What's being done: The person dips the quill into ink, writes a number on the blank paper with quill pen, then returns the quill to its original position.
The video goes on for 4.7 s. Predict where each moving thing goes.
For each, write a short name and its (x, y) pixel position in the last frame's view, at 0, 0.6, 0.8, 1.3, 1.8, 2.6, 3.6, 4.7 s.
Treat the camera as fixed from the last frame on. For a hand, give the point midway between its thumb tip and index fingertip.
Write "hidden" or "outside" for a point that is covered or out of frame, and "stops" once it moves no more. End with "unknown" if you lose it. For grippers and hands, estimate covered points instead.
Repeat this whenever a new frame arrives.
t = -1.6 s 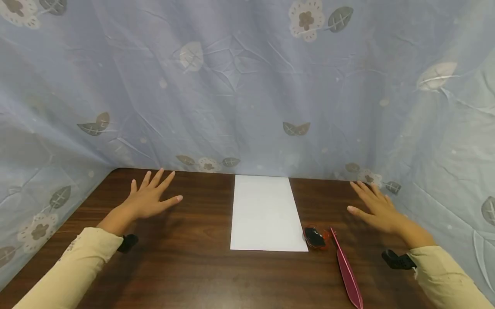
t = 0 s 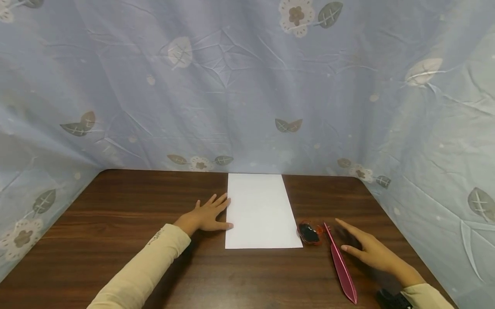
pink feather quill pen: (341, 267) (341, 267) (341, 267) (341, 268) (337, 268) (344, 243) (362, 216) (346, 210)
right hand: (337, 231) (333, 241) (332, 242) (331, 244) (330, 245) (333, 225) (330, 210) (312, 205)

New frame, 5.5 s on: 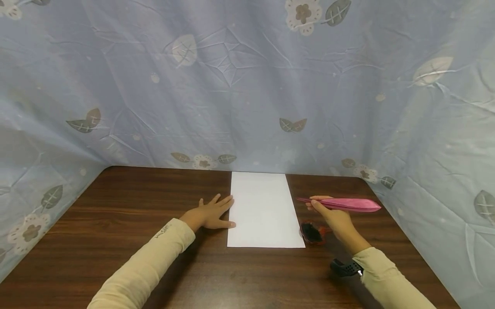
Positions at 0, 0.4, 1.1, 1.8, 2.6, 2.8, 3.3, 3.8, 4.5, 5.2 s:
pink feather quill pen: (343, 204) (346, 201) (350, 214) (347, 214) (346, 214) (346, 214) (346, 213) (347, 212) (353, 208) (344, 188)
right hand: (310, 199) (314, 206) (320, 225) (319, 227) (318, 227) (318, 227) (318, 226) (319, 226) (321, 217) (312, 192)

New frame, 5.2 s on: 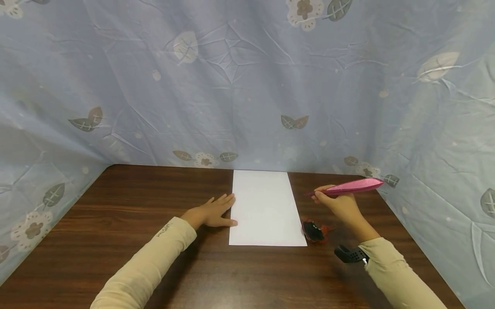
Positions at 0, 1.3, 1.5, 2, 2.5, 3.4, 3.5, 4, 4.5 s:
pink feather quill pen: (347, 187) (311, 173) (305, 174) (296, 177) (295, 180) (293, 180) (293, 180) (290, 180) (281, 182)
right hand: (314, 191) (287, 176) (284, 177) (277, 181) (279, 184) (278, 185) (278, 185) (275, 186) (264, 188)

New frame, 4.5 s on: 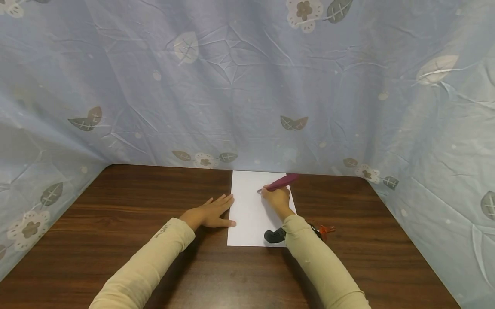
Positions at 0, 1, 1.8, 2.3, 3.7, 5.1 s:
pink feather quill pen: (280, 183) (272, 193) (272, 200) (276, 207) (308, 212) (306, 193)
right hand: (264, 189) (253, 200) (252, 209) (254, 217) (285, 229) (286, 204)

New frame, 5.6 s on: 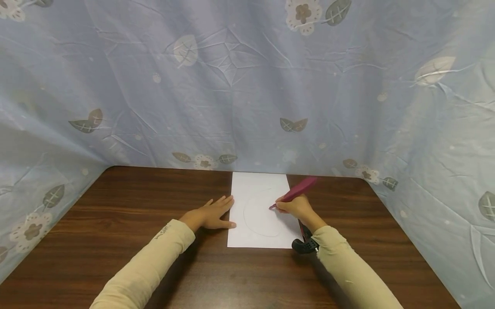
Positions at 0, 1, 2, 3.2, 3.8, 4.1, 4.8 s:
pink feather quill pen: (295, 191) (268, 194) (271, 193) (332, 190) (352, 208) (357, 218) (359, 232)
right hand: (276, 203) (251, 205) (251, 203) (306, 193) (325, 206) (328, 212) (331, 222)

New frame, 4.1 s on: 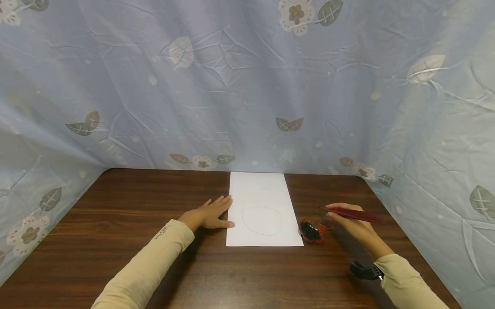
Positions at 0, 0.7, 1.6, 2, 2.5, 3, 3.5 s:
pink feather quill pen: (353, 215) (355, 229) (330, 251) (332, 256) (335, 261) stops
right hand: (325, 209) (328, 220) (335, 223) (331, 226) (331, 231) (328, 231) (326, 232)

